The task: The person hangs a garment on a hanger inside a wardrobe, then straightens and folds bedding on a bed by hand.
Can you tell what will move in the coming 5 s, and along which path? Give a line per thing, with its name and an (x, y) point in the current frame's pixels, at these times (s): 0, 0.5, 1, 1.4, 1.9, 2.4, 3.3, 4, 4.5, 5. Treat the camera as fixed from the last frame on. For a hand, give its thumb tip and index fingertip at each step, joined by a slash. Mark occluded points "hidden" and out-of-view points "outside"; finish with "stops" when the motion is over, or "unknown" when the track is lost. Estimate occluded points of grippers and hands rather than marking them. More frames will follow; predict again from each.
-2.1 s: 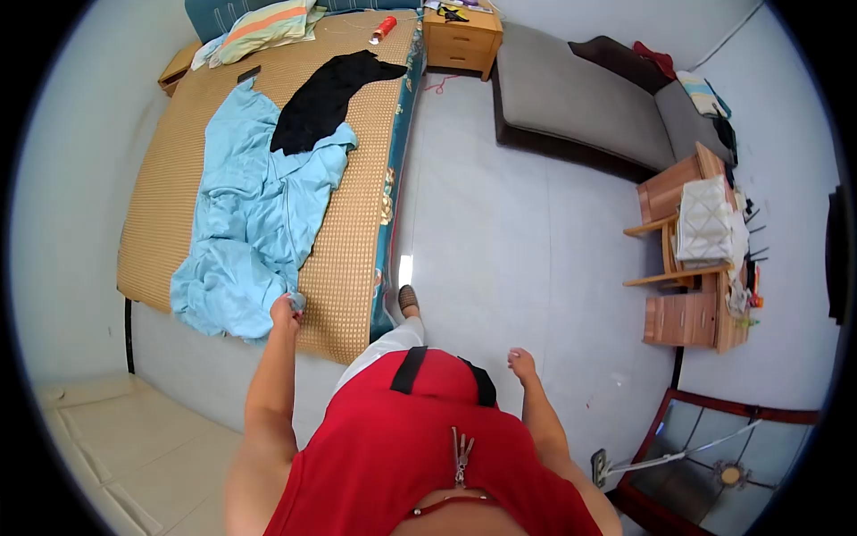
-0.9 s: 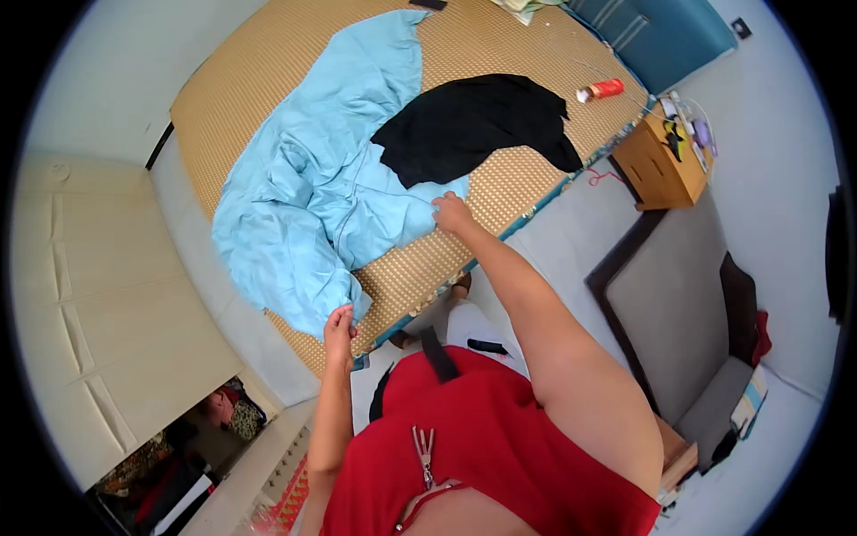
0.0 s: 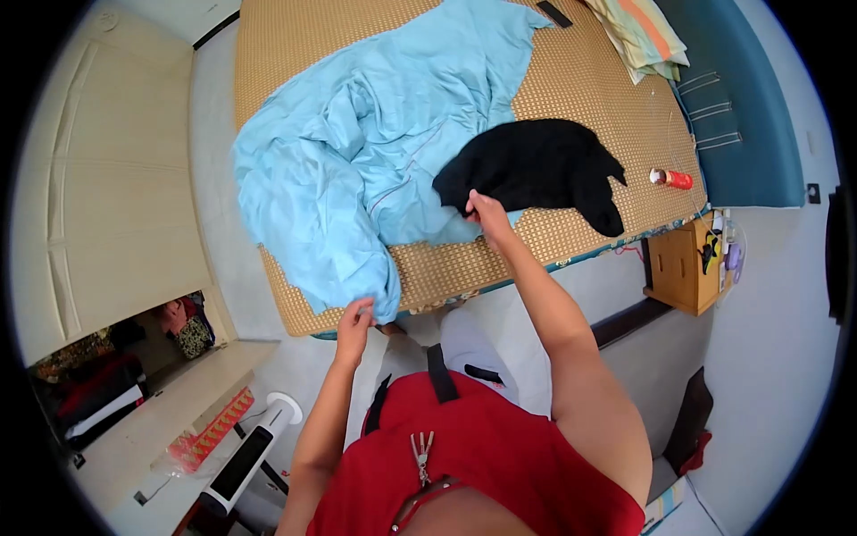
black shorts: (533, 165) (354, 308) (284, 398) (222, 406) (169, 483) (194, 470) (148, 420) (142, 399) (127, 384) (113, 363)
beige wardrobe door: (120, 275) (120, 275) (120, 275) (120, 275) (120, 275) (120, 275) (120, 275) (120, 275) (59, 283) (52, 289)
left hand: (370, 311)/(373, 303) (316, 358)/(300, 325) (221, 436)/(202, 423) (229, 451)/(217, 445) (194, 509)/(183, 505) (205, 502)/(196, 496) (150, 437)/(149, 437) (133, 419)/(134, 417) (114, 390)/(119, 394) (103, 378)/(107, 380)
right hand: (472, 191)/(467, 209) (287, 385)/(301, 393) (228, 448)/(200, 411) (133, 416)/(130, 413) (85, 426)/(81, 426) (138, 408)/(137, 402) (116, 420)/(116, 423) (68, 374)/(64, 372) unknown

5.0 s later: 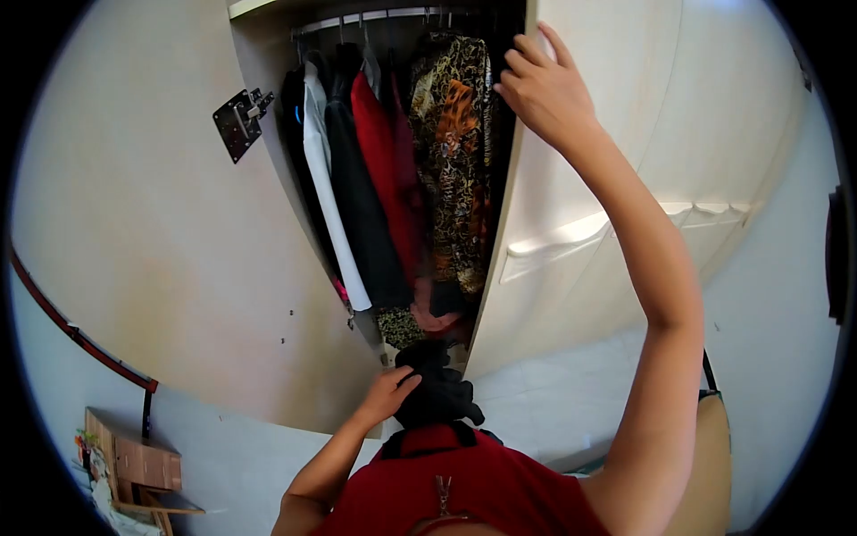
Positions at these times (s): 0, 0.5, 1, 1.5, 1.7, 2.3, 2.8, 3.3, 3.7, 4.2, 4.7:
black shorts: (435, 386) (440, 374) (453, 374) (442, 378) (428, 383) (382, 390) (389, 379) (393, 374) (386, 376) (381, 375) (382, 383)
beige wardrobe door: (576, 214) (682, 227) (697, 248) (715, 203) stops
leopard-print garment: (453, 154) (453, 154) (453, 154) (453, 154) (453, 154) (413, 203) (399, 189) (399, 187) (426, 163) stops
pale pink shirt: hidden hidden hidden hidden hidden (476, 134) (476, 134) (476, 134) (458, 183) (460, 168) (470, 178)
left hand: (419, 378)/(412, 378) (439, 362)/(432, 360) (450, 361)/(441, 361) (425, 366)/(417, 367) (413, 369)/(406, 374) (363, 372)/(365, 379) (372, 363)/(371, 373) (368, 361)/(367, 371) (370, 359)/(371, 369) (363, 361)/(367, 368) (357, 367)/(362, 372)
right hand: (503, 85)/(515, 81) (742, 194)/(750, 214) (736, 241)/(741, 225) (578, 143)/(586, 114) (504, 57)/(515, 33) (405, 92)/(401, 87) (368, 91)/(391, 66) (393, 135)/(404, 121) (433, 124)/(436, 119) (484, 102)/(488, 98) (486, 76)/(485, 72)

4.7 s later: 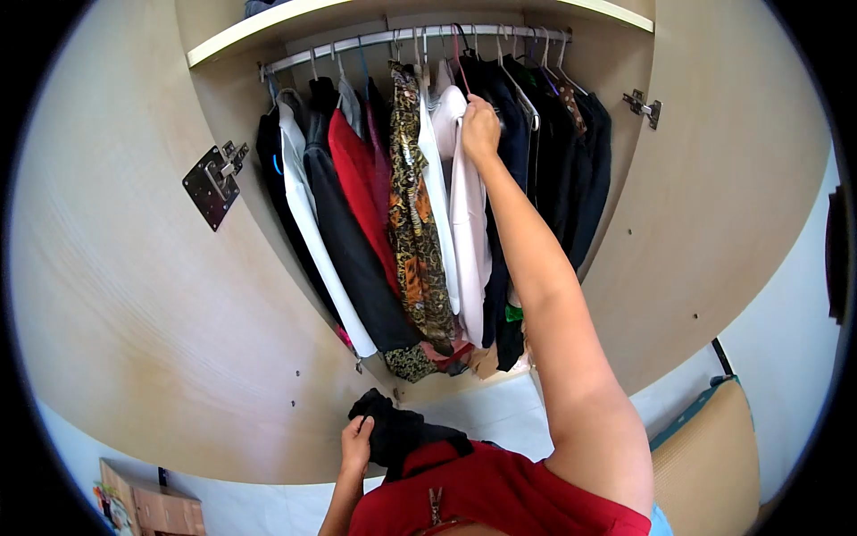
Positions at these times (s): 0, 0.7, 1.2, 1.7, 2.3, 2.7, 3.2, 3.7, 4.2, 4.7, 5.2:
black shorts: (398, 431) (396, 430) (403, 428) (422, 406) (470, 395) (489, 369) (487, 352) (446, 344) (430, 353) (443, 364) (467, 385)
pink hanger: (463, 74) (468, 65) (467, 96) (478, 338) (482, 333) (557, 322) (568, 327) (543, 343) (517, 324) (479, 316) (460, 327)
left hand: (370, 419)/(376, 423) (372, 417)/(377, 423) (382, 417)/(387, 423) (403, 378)/(406, 383) (469, 353)/(470, 358) (422, 304)/(429, 282) (415, 271)/(423, 262) (428, 284)/(437, 273) (429, 278)/(434, 277) (426, 307)/(435, 271) (447, 346)/(475, 325)
right hand: (472, 103)/(470, 97) (479, 89)/(482, 93) (476, 142)/(475, 144) (471, 352)/(464, 360) (474, 384)/(481, 375) (558, 348)/(565, 354) (575, 352)/(581, 356) (559, 351)/(563, 366) (538, 343)/(530, 356) (507, 343)/(500, 357) (494, 356)/(491, 352)

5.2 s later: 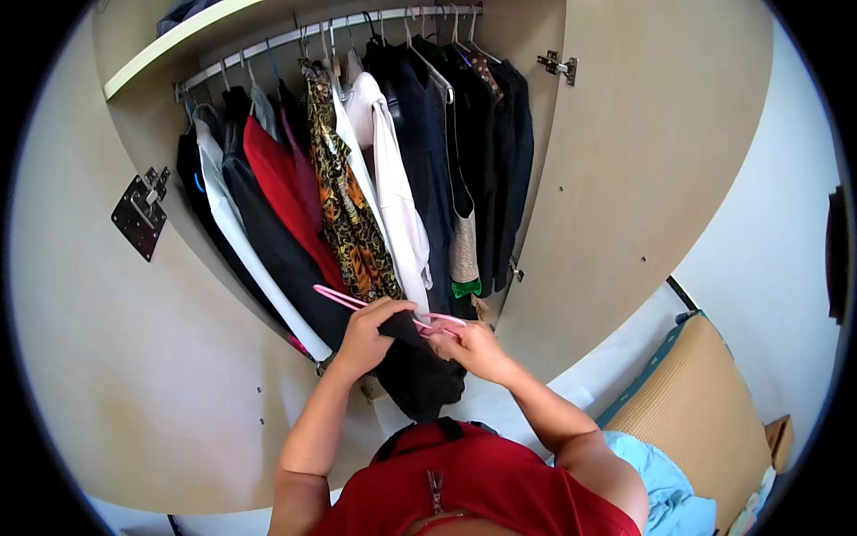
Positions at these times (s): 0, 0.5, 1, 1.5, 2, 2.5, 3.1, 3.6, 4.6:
black shorts: (418, 368) (385, 367) (372, 362) (361, 381) (349, 407) (338, 407) (342, 410) (340, 413) (344, 403)
pink hanger: (395, 312) (403, 268) (375, 141) (266, 96) (280, 84) (271, 53) (281, 68) (320, 114) (320, 114)
left hand: (389, 333)/(411, 307) (336, 316)/(345, 269) (330, 320)/(330, 288) (312, 344)/(306, 314) (300, 353)/(295, 328) (295, 379)/(287, 346) (306, 395)/(298, 359) (310, 392)/(304, 359) (310, 398)/(304, 368)
right hand: (438, 334)/(434, 331) (522, 292)/(514, 294) (458, 250)/(444, 235) (327, 204)/(316, 177) (303, 126)/(307, 125) (290, 76)/(294, 82) (296, 98)/(299, 103) (234, 180)/(237, 175) (229, 207)/(225, 191)

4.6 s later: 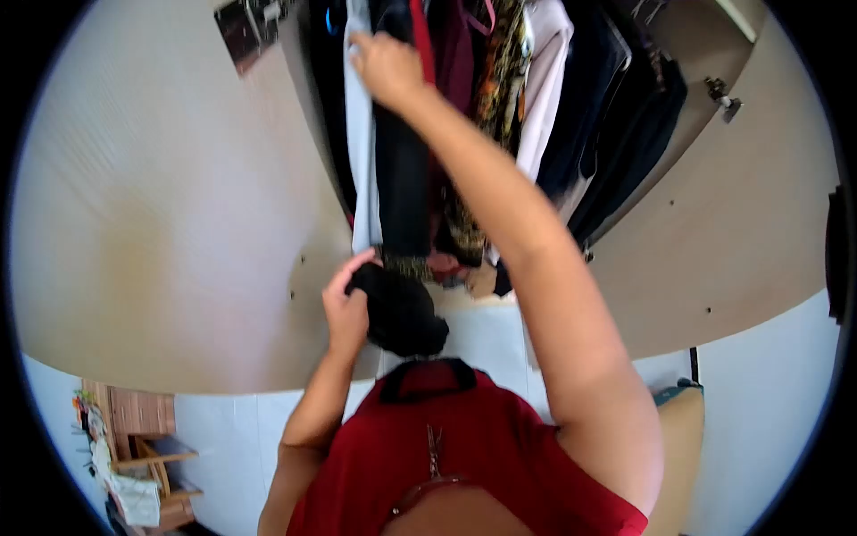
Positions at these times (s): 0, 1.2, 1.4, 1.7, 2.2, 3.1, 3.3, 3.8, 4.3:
black shorts: (399, 311) (378, 336) (378, 362) (386, 397) (395, 452) (423, 459) (425, 449) (461, 326) (469, 266)
black and beige sleeveless dress: (596, 154) (596, 154) (596, 154) (596, 154) (596, 154) (596, 154) (596, 154) (596, 154) (565, 104)
left hand: (363, 292)/(372, 257) (354, 319)/(362, 285) (368, 316)/(369, 284) (367, 340)/(365, 309) (370, 403)/(361, 381) (378, 418)/(366, 401) (386, 408)/(375, 387) (434, 321)/(441, 286) (431, 256)/(445, 224)
right hand: (357, 56)/(357, 39) (495, 112)/(490, 91) (569, 97)/(587, 74) (529, 130)/(546, 110) (450, 162)/(460, 135) (523, 115)/(536, 97) (508, 120)/(516, 110) (495, 169)/(505, 148) (497, 163)/(503, 149)

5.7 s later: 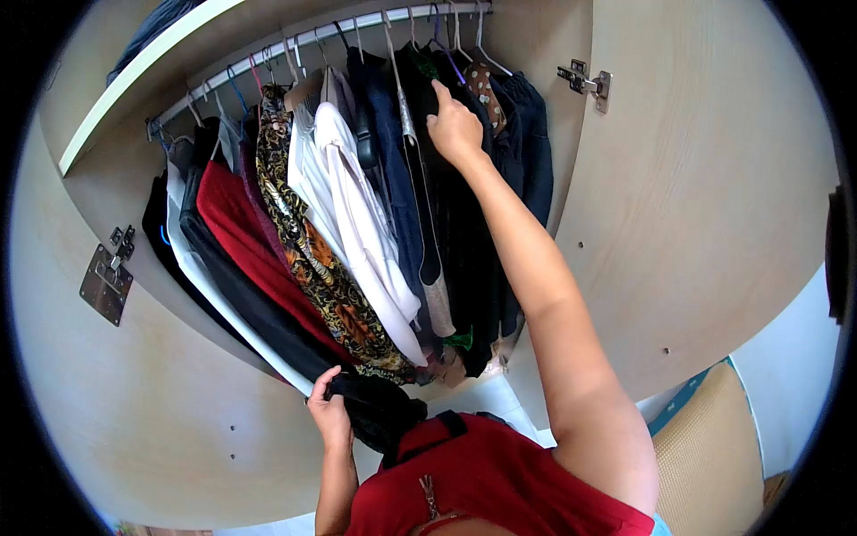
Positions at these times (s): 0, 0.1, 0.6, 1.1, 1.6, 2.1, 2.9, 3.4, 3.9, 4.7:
black shorts: (379, 409) (385, 407) (392, 398) (392, 399) (408, 398) (398, 400) (365, 413) (381, 412) (373, 419) (348, 390)
thick black hanger: (364, 141) (364, 141) (364, 141) (364, 141) (364, 141) (364, 141) (364, 141) (352, 102) (355, 89) (422, 276)
navy blue jacket: (394, 181) (394, 181) (394, 181) (394, 181) (423, 192) (431, 209) (390, 210) (411, 249) stops
black and beige sleeveless dress: (426, 234) (426, 234) (448, 253) (449, 262) stops
left hand: (340, 398)/(338, 369) (346, 396)/(344, 366) (349, 394)/(347, 364) (349, 391)/(348, 362) (365, 392)/(364, 363) (357, 398)/(354, 368) (327, 403)/(326, 376) (342, 402)/(340, 375) (335, 412)/(329, 386) (310, 351)/(317, 322)
right hand: (433, 114)/(440, 83) (446, 115)/(447, 86) (393, 114)/(396, 96) (347, 148)/(352, 111) (370, 110)/(377, 104) (412, 115)/(413, 105) (389, 110)/(401, 101) (356, 142)/(369, 115) (360, 129)/(368, 116) (434, 331)/(434, 312)

